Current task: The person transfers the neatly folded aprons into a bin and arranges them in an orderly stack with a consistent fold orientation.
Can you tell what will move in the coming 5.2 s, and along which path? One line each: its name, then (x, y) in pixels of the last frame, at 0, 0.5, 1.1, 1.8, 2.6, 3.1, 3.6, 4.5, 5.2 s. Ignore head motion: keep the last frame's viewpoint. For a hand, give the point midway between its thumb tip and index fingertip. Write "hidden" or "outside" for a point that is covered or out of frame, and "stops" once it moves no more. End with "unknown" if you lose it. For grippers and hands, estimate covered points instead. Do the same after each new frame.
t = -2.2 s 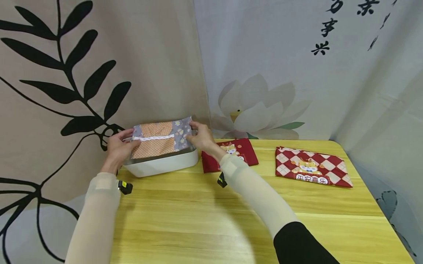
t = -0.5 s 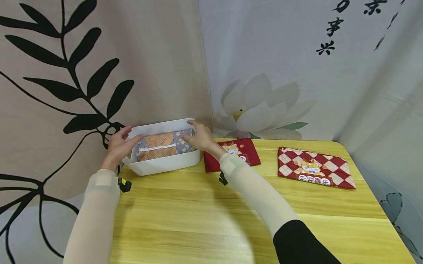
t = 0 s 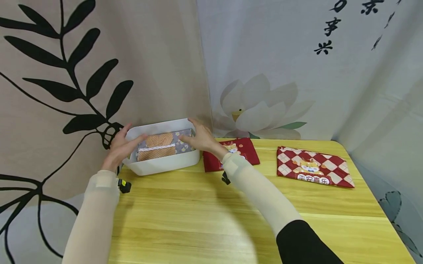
left hand: (134, 128) (146, 127) (168, 127) (195, 129) (222, 134) (232, 140) (228, 148) (223, 157) (223, 158)
right hand: (180, 127) (187, 129) (205, 134) (223, 137) (244, 140) (253, 142) (251, 145) (245, 149) (249, 151)

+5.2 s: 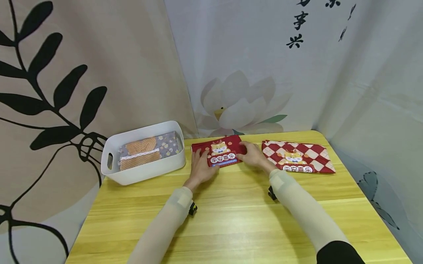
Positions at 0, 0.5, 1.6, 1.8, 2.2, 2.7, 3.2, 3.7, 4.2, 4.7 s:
folded solid red cartoon apron: (219, 153) (222, 152) (225, 153) (227, 153) (228, 155) (229, 159) (231, 161) (231, 159) (232, 154) (231, 148)
left hand: (209, 158) (207, 156) (211, 157) (211, 158) (210, 159) (207, 160) (206, 161) (203, 157) (202, 152) (200, 147)
right hand: (234, 148) (238, 149) (240, 149) (240, 149) (243, 147) (244, 149) (246, 150) (249, 149) (251, 144) (251, 139)

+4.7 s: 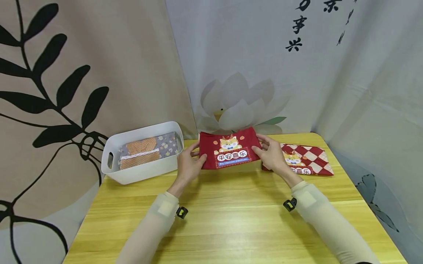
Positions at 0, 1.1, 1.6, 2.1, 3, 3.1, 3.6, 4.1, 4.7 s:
folded solid red cartoon apron: (230, 149) (221, 143) (215, 142) (210, 141) (199, 141) (198, 142) (191, 142) (183, 142) (173, 143)
left hand: (200, 148) (189, 142) (183, 141) (178, 141) (167, 142) (165, 143) (159, 143) (150, 144) (138, 145)
right hand: (250, 140) (241, 133) (236, 132) (230, 130) (219, 130) (218, 130) (211, 130) (203, 130) (192, 131)

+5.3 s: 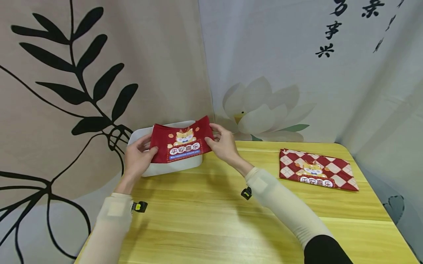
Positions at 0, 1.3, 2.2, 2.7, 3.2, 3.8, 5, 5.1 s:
folded solid red cartoon apron: (183, 141) (175, 139) (174, 136) (172, 136) (169, 136) (166, 137) (166, 140) (168, 144)
left hand: (151, 140) (144, 137) (144, 135) (142, 133) (139, 133) stops
right hand: (203, 131) (195, 128) (193, 125) (192, 125) (187, 125) (184, 127) stops

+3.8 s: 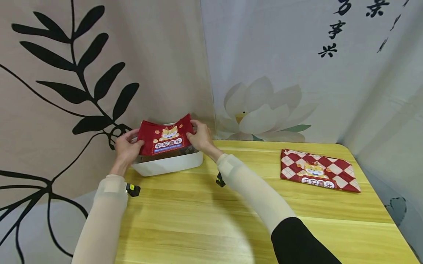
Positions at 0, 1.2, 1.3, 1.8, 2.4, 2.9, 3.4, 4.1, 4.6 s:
folded solid red cartoon apron: (167, 137) (167, 140) (169, 144) (171, 147) stops
left hand: (138, 134) (139, 135) (138, 135) (140, 132) (144, 131) (151, 133) (162, 133) (181, 131) (195, 133)
right hand: (185, 127) (183, 129) (183, 129) (181, 128) (177, 127) (182, 129) (192, 130) (211, 133) (223, 136)

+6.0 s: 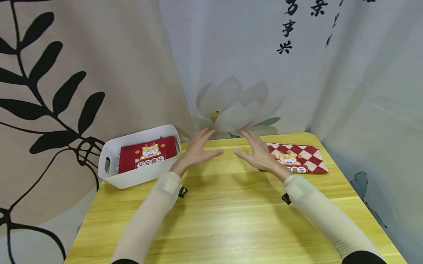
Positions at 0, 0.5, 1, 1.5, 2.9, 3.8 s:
left hand: (215, 140) (228, 144) (241, 147) (252, 150) (268, 156) (267, 158)
right hand: (234, 140) (247, 143) (261, 145) (273, 147) (300, 150) (302, 153)

